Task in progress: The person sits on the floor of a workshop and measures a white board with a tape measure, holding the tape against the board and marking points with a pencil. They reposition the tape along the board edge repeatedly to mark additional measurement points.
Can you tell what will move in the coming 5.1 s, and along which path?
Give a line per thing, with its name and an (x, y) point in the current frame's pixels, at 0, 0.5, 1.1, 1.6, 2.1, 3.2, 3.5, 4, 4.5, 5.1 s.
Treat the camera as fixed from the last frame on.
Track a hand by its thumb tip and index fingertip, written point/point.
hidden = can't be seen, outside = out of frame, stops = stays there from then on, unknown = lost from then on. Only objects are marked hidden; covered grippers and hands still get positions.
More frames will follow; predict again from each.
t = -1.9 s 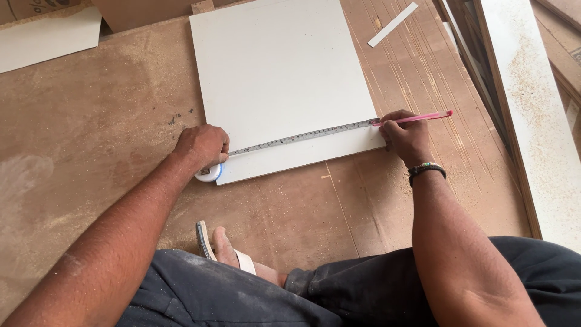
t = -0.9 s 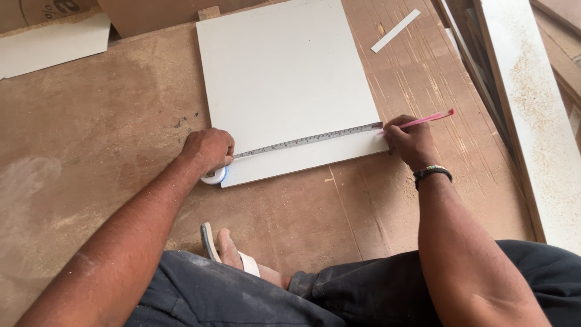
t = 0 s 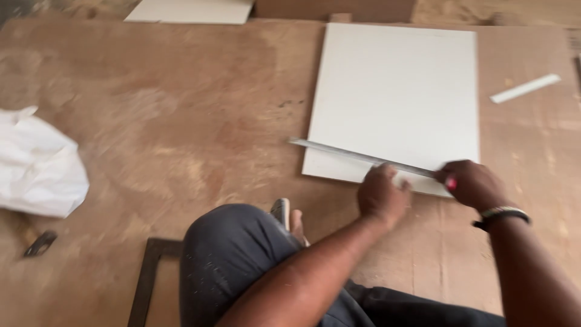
blue and white tape measure: (434, 174) (456, 174) (413, 178) (414, 175) (412, 175) (414, 172) (415, 173) (413, 182) (402, 169) (391, 157)
pink pencil: (451, 183) (484, 183) (368, 154) (356, 143) (354, 141) (345, 141) (357, 137) (424, 195) (438, 174) (434, 162)
left hand: (409, 178)/(394, 170) (414, 201)/(386, 155) (392, 207)/(382, 156) (355, 176)/(374, 152) (361, 176)/(383, 160) (355, 174)/(381, 167) (359, 171)/(385, 167) (403, 200)/(397, 172) (398, 129)/(380, 119) (400, 163)/(387, 149)
right hand: (443, 175)/(437, 176) (466, 177)/(472, 180) (345, 132)/(336, 133) (340, 132)/(326, 129) (336, 134)/(328, 135) (323, 144)/(321, 143) (338, 129)/(333, 127) (411, 188)/(414, 178) (421, 151)/(394, 159) (408, 153)/(399, 155)

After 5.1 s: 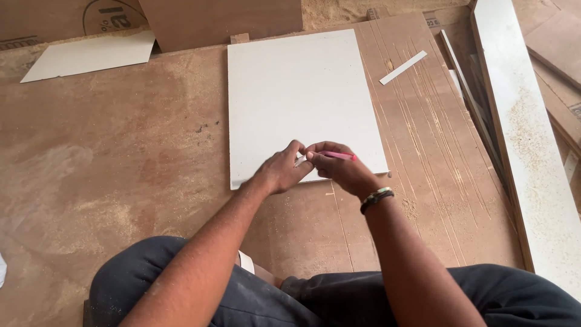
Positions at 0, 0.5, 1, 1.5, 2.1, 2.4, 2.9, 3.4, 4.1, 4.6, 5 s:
blue and white tape measure: (301, 160) (272, 162) (270, 160) (270, 160) (258, 172) (254, 178) (256, 178) stops
pink pencil: (334, 155) (401, 154) (421, 154) (424, 156) (424, 153) (424, 153) (432, 156) (427, 149) (388, 152) (380, 155) (419, 147)
left hand: (310, 163)/(300, 153) (263, 166)/(262, 162) (263, 162)/(261, 162) (263, 162)/(260, 162) (268, 163)/(264, 163) (268, 165)/(265, 164) stops
right hand: (311, 153)/(306, 156) (381, 145)/(381, 144) (406, 136)/(401, 139) (414, 135)/(401, 139) (414, 133)/(402, 138) (414, 134)/(403, 138) (422, 141)/(406, 137) (409, 140)/(403, 136) (372, 157)/(365, 155) (365, 158)/(360, 154) (405, 144)/(399, 144)

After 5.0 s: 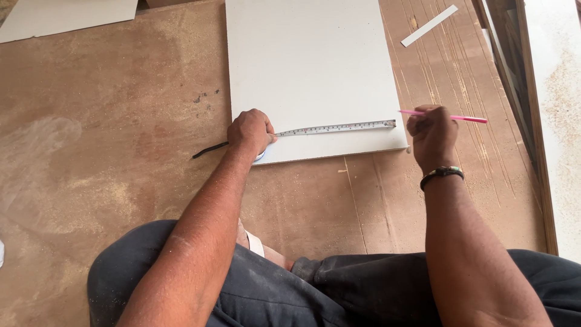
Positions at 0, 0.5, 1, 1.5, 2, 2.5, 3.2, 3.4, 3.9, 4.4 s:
blue and white tape measure: (261, 155) (260, 155) (260, 155) (261, 154) (260, 155) (260, 156) (260, 155) (259, 154) (241, 154) (229, 155)
pink pencil: (443, 116) (450, 117) (435, 116) (396, 126) (393, 126) (419, 120) (455, 124) stops
left hand: (275, 140)/(270, 138) (274, 140)/(270, 138) (274, 139)/(270, 138) (274, 140)/(269, 138) (273, 140)/(269, 138) (274, 140)/(270, 138) (274, 139)/(270, 138) (273, 139)/(269, 138) (258, 141)/(255, 138) (238, 144)/(241, 141)
right hand: (427, 113)/(419, 113) (439, 110)/(430, 109) (418, 114)/(410, 114) (378, 129)/(372, 124) (376, 129)/(371, 125) (403, 122)/(394, 123) (443, 116)/(434, 115) (442, 116)/(433, 114) (442, 118)/(433, 117) (435, 116)/(426, 112)

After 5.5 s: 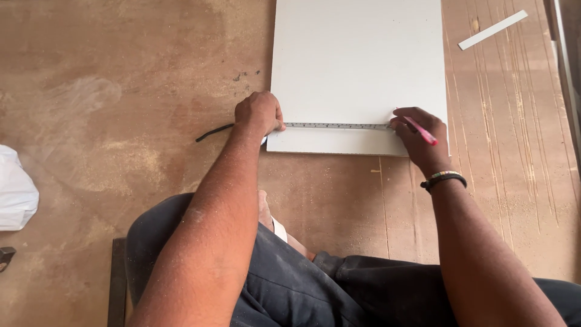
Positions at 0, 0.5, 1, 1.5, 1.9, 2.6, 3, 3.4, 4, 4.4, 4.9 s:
pink pencil: (417, 127) (415, 130) (413, 129) (437, 126) (448, 126) (517, 143) (512, 143) (507, 142) stops
right hand: (394, 123)/(395, 113) (393, 125)/(394, 114) (392, 121)/(396, 113) (416, 108)/(413, 106) (426, 104)/(420, 104) (523, 127)/(501, 115) (515, 127)/(497, 116) (504, 125)/(495, 116) (492, 126)/(485, 117) stops

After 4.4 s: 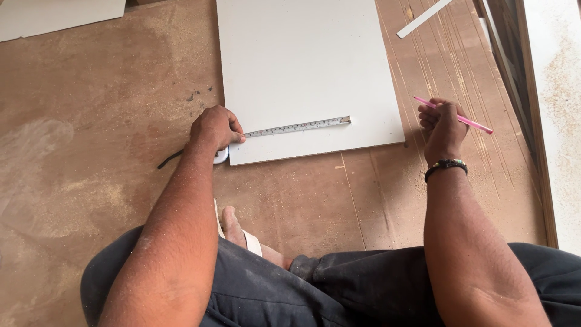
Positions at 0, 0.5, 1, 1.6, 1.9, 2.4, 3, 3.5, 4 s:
blue and white tape measure: (221, 156) (223, 157) (227, 156) (227, 156) (228, 156) (227, 157) (228, 154) (213, 160) (207, 163)
pink pencil: (454, 115) (455, 116) (351, 131) (348, 132) (349, 131) (351, 131) (459, 120) stops
left hand: (243, 140)/(239, 137) (245, 141)/(240, 138) (247, 141)/(242, 138) (246, 141)/(241, 139) (246, 142)/(241, 140) (245, 142)/(241, 140) (246, 140)/(242, 138) (231, 147)/(229, 143) (230, 147)/(227, 152)
right hand: (442, 106)/(434, 100) (442, 106)/(434, 100) (335, 133)/(330, 131) (331, 134)/(327, 131) (330, 134)/(328, 131) (334, 136)/(330, 135) (447, 105)/(441, 104) (441, 112)/(438, 109) (440, 110)/(436, 108)

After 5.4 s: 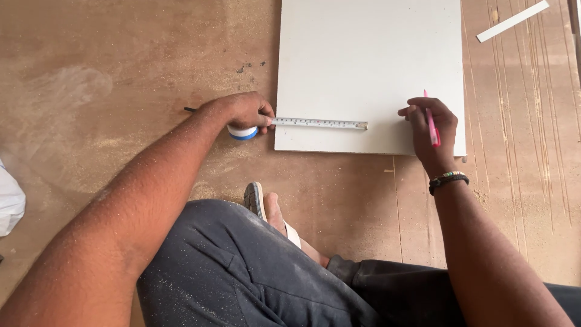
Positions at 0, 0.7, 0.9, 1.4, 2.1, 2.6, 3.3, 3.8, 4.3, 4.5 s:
pink pencil: (431, 121) (436, 122) (436, 120) (437, 120) (438, 120) (443, 121) (445, 119) (366, 135) stops
right hand: (412, 107)/(407, 103) (417, 105)/(411, 104) (417, 105)/(411, 104) (417, 105)/(412, 104) (417, 105)/(412, 104) (432, 100)/(413, 101) (439, 104)/(425, 94) (345, 133)/(340, 129) stops

